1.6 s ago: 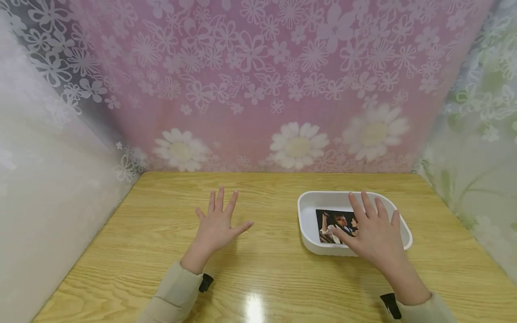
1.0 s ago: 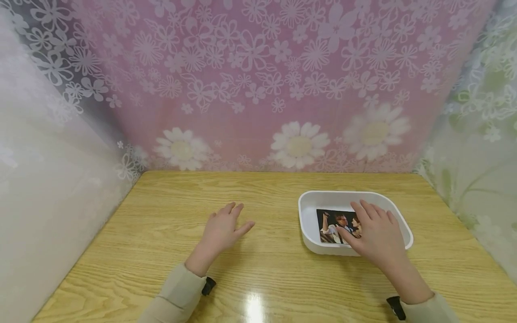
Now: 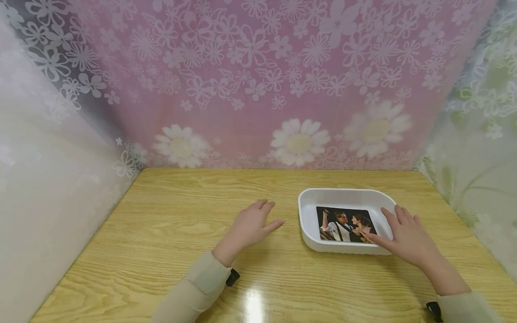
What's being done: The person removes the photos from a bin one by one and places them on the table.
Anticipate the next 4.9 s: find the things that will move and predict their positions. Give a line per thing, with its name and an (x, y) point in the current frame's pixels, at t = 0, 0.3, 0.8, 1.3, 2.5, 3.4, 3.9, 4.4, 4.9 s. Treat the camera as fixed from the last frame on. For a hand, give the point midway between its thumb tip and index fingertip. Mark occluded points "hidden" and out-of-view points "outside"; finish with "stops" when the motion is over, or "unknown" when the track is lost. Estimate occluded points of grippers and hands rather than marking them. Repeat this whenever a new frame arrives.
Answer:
photo of a couple: (347, 224) (347, 224) (347, 224) (347, 224) (348, 225) (346, 223) (343, 196) (297, 188) (277, 189)
left hand: (285, 212) (304, 204) (338, 202) (345, 213) (338, 224) (342, 208) (330, 189) (285, 186) (269, 193)

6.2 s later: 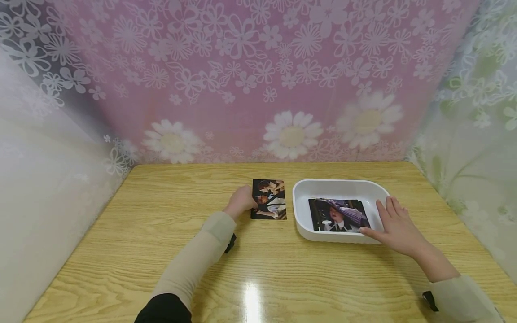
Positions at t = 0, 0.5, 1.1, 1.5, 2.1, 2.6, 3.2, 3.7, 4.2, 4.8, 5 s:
left hand: (261, 203) (264, 201) (296, 185) (318, 188) (336, 193) (339, 208) (334, 214) (332, 216) (333, 211) (333, 203) (333, 198)

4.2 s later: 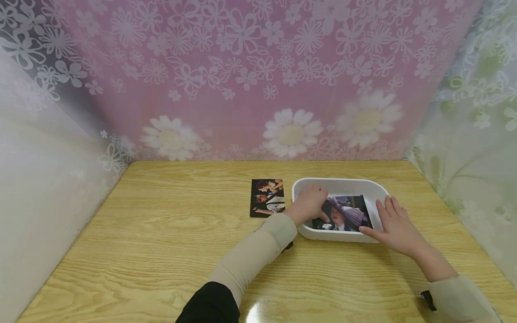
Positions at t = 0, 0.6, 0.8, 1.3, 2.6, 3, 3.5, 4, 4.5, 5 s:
photo of a woman in a purple hat: (341, 214) (341, 211) (339, 209) (339, 198) (237, 185) (227, 188) (226, 189) (223, 194) (225, 197) (225, 198)
left hand: (332, 210) (332, 202) (333, 197) (328, 185) (228, 196) (219, 198) (216, 201) (215, 205) (216, 210) (217, 211)

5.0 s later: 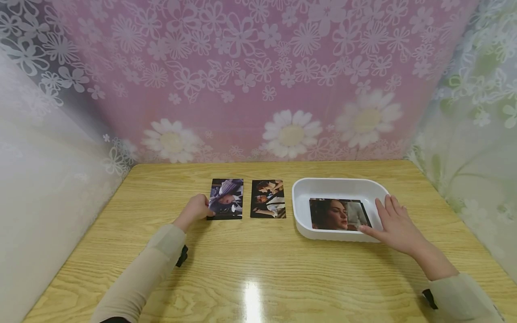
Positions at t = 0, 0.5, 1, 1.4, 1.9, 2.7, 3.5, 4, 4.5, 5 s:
left hand: (218, 212) (218, 210) (240, 193) (263, 191) (299, 190) (337, 196) (344, 213) (339, 215) (336, 216) (335, 211)

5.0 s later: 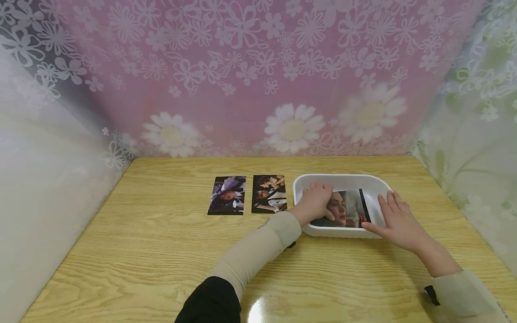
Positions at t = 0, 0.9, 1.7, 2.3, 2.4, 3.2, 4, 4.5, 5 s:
close-up photo of a woman's face: (337, 209) (340, 206) (333, 175) (256, 172) (248, 173) (185, 186) (182, 193) stops
left hand: (337, 207) (339, 196) (316, 167) (245, 173) (237, 174) (176, 188) (178, 198) (180, 203) (181, 204)

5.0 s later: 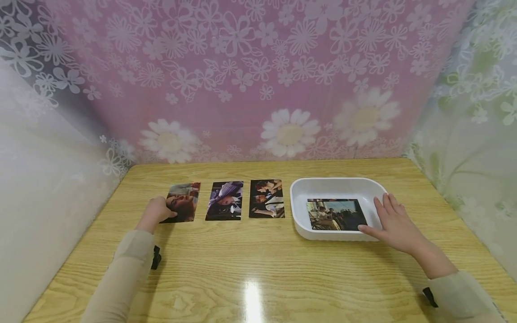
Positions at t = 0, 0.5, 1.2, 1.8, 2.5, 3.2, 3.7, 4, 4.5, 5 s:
photo of an outdoor scene with blue sky: (337, 214) (337, 214) (337, 214) (337, 214) (337, 214) (336, 214) (336, 215) (338, 215) (340, 213) (337, 203)
left hand: (178, 209) (201, 189) (274, 181) (324, 188) (340, 199) (335, 213) (331, 214) (332, 218) (336, 204) (331, 189)

